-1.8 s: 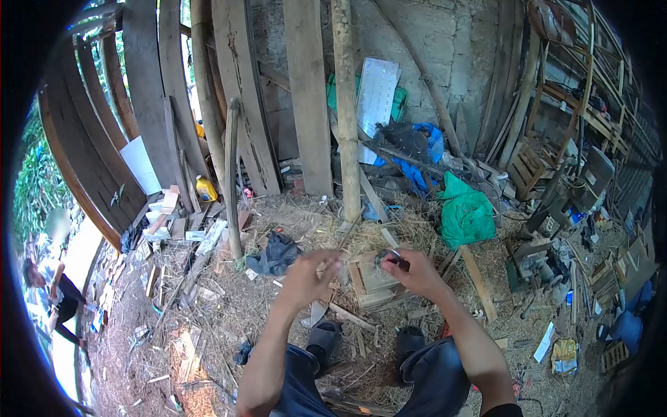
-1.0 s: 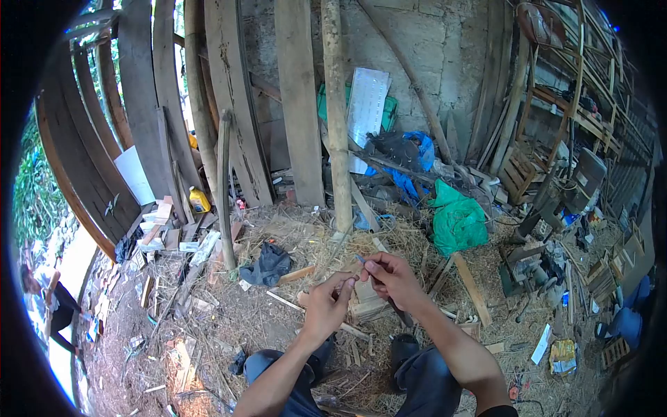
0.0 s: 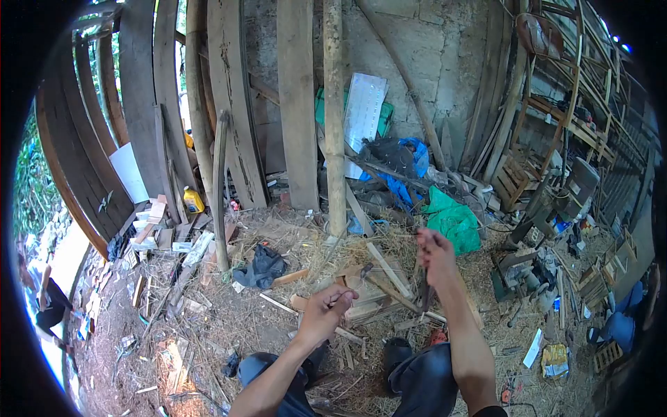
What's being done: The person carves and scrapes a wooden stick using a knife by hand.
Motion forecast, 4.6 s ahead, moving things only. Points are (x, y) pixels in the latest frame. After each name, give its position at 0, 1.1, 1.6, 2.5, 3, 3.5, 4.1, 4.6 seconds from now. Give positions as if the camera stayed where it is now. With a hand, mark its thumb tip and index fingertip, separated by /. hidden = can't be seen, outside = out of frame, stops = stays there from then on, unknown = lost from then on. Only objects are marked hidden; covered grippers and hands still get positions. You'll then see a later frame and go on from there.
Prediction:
knife with dark handle: (427, 273) (391, 281) (393, 282) (405, 288) (390, 292) (378, 291) (402, 289) (400, 291)
right hand: (425, 232)/(420, 233) (382, 258)/(375, 258) (381, 260)/(375, 261) (393, 252)/(385, 253) (374, 265)/(367, 267) (367, 272)/(363, 276) (389, 253)/(383, 257) (388, 256)/(382, 264)

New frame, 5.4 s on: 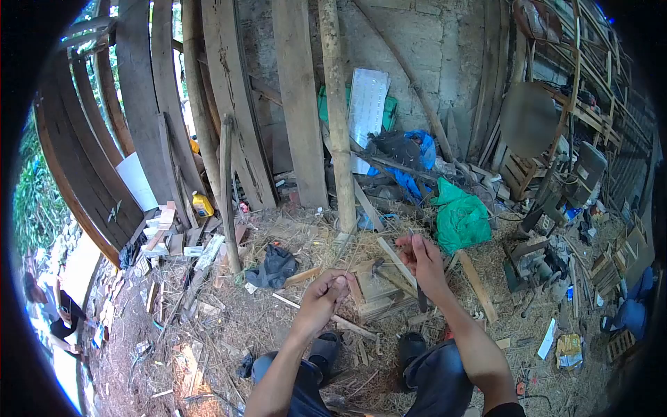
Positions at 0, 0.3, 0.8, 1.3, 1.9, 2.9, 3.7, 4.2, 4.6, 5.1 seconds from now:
knife with dark handle: (419, 276) (391, 264) (411, 275) (405, 278) (428, 276) (441, 265) (388, 291) (370, 288) (368, 293) (365, 291)
thin wooden stick: (352, 281) (364, 284) (361, 283) (360, 281) (369, 283) (347, 289) (353, 289) (328, 273) (284, 259) (278, 265)
left hand: (344, 276)/(354, 281) (357, 280)/(365, 283) (350, 279)/(359, 282) (364, 290)/(370, 295) (372, 289)/(376, 299) (342, 287)/(349, 295) (347, 278)/(354, 278) (318, 268)/(320, 266) (276, 257)/(277, 253) (271, 260)/(259, 245)
right hand: (411, 241)/(402, 245) (386, 253)/(378, 247) (402, 250)/(394, 244) (393, 254)/(386, 260) (413, 237)/(407, 244) (445, 217)/(437, 219) (380, 264)/(371, 257) (355, 294)/(358, 286) (358, 303)/(361, 296) (357, 304)/(362, 297)

